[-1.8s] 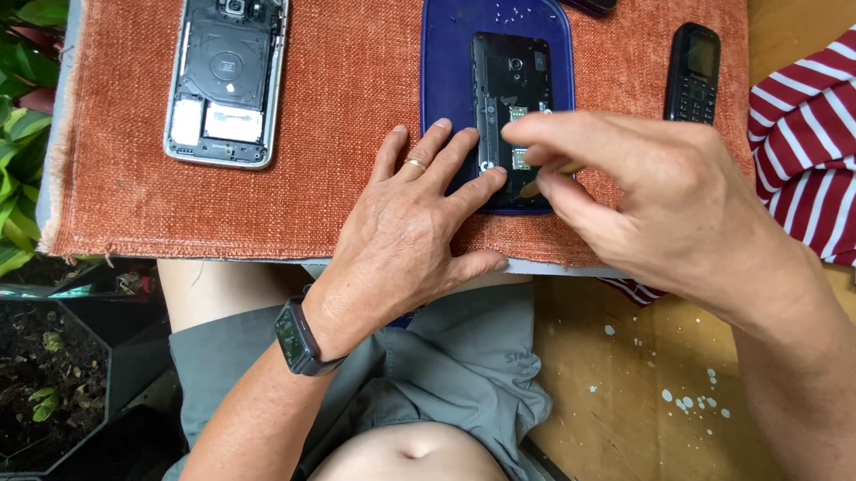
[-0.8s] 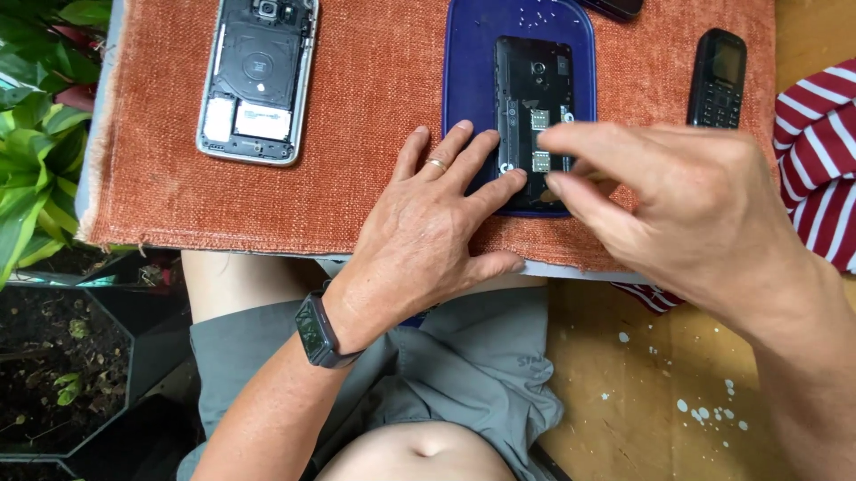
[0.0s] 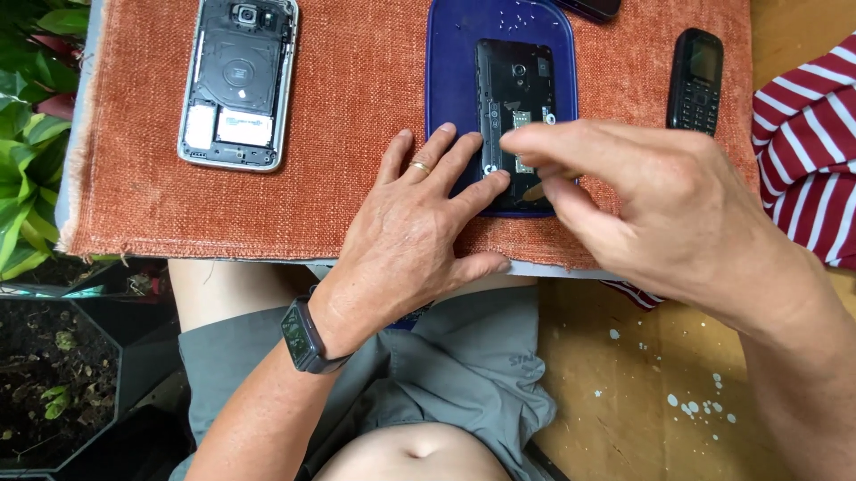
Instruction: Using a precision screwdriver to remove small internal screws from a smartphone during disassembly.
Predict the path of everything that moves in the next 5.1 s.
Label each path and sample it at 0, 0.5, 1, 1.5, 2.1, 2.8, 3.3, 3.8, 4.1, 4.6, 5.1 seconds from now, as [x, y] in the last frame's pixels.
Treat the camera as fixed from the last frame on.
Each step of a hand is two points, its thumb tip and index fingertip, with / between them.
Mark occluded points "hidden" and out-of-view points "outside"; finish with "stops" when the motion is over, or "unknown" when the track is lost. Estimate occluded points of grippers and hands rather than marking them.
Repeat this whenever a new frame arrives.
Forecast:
gold precision screwdriver: [562, 176] [565, 177] [580, 170] [544, 182] [587, 171] [537, 189] [534, 191] [536, 189] [537, 190] [568, 174] [574, 175]
right hand: [552, 173]/[514, 139] [550, 172]/[518, 140] [535, 162]/[524, 124] [568, 162]/[539, 93] [549, 146]/[541, 145] [550, 160]/[517, 133] [546, 165]/[521, 132] [544, 170]/[511, 143] [542, 174]/[514, 145] [547, 170]/[528, 140] [542, 170]/[529, 141]

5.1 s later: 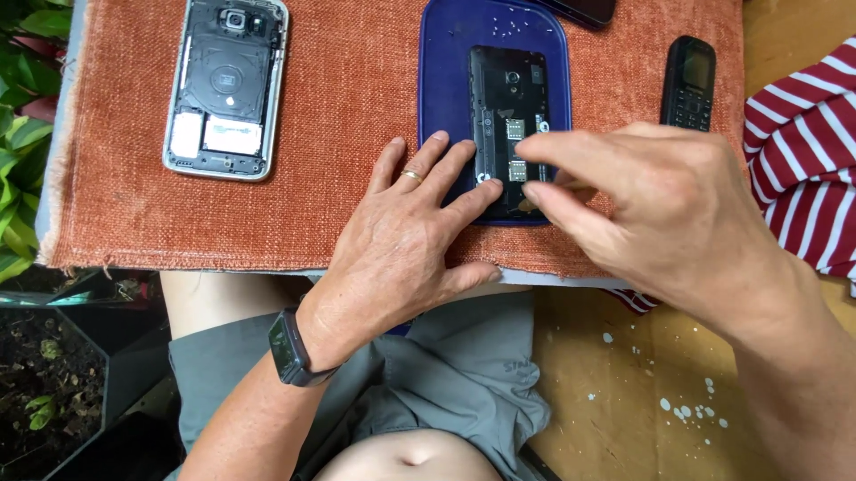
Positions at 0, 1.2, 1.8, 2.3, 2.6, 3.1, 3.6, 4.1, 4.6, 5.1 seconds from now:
gold precision screwdriver: [567, 186] [549, 197] [528, 206] [539, 202] [535, 205] [530, 212] [561, 196] [529, 214] [549, 201] [574, 191]
right hand: [535, 180]/[523, 152] [538, 205]/[507, 157] [541, 184]/[509, 158] [555, 186]/[515, 154] [554, 188]/[513, 154] [536, 192]/[515, 157] [557, 196]/[513, 146] [540, 195]/[518, 158] [554, 196]/[502, 157] [534, 184]/[523, 148]

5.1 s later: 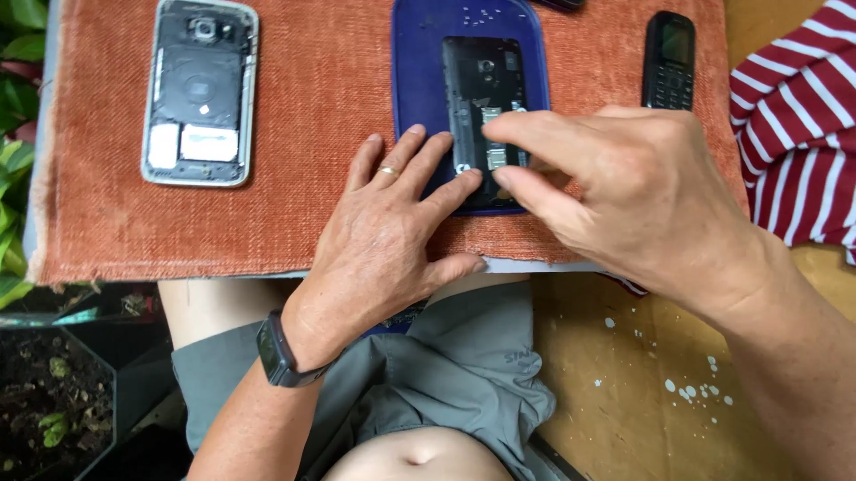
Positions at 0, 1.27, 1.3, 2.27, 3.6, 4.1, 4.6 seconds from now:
gold precision screwdriver: [546, 171] hidden hidden hidden hidden [517, 176] hidden
left hand: [478, 264]/[475, 174] [489, 261]/[480, 172] [488, 260]/[480, 173] [491, 263]/[479, 173] [515, 167]/[514, 157] outside/[559, 368] [451, 241]/[455, 197]
right hand: [506, 168]/[490, 132] [511, 153]/[488, 129] [519, 155]/[480, 124] [522, 154]/[479, 122] [534, 166]/[504, 132] [537, 170]/[489, 130] [495, 164]/[479, 141]

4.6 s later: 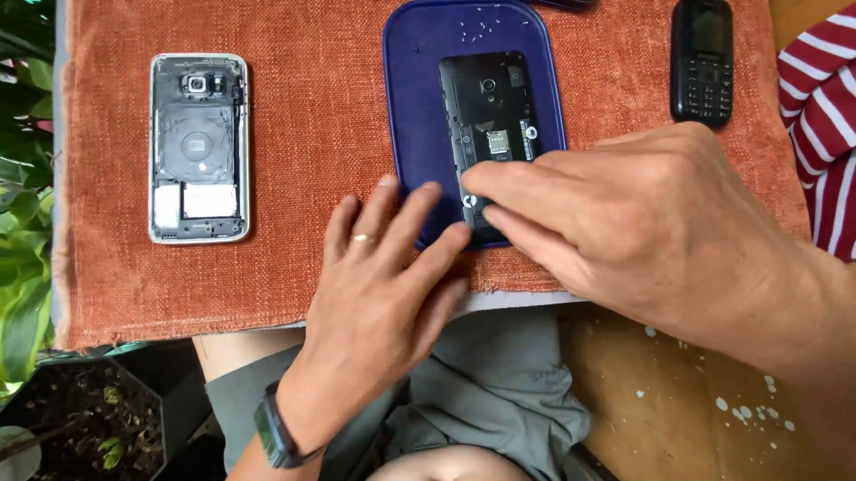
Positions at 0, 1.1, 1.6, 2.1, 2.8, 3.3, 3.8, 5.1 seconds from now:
left hand: [459, 280]/[460, 234] [458, 311]/[478, 229] [464, 307]/[485, 217] [469, 309]/[486, 221] [456, 318]/[483, 228] [462, 314]/[478, 228] [453, 306]/[481, 232] [464, 308]/[480, 232]

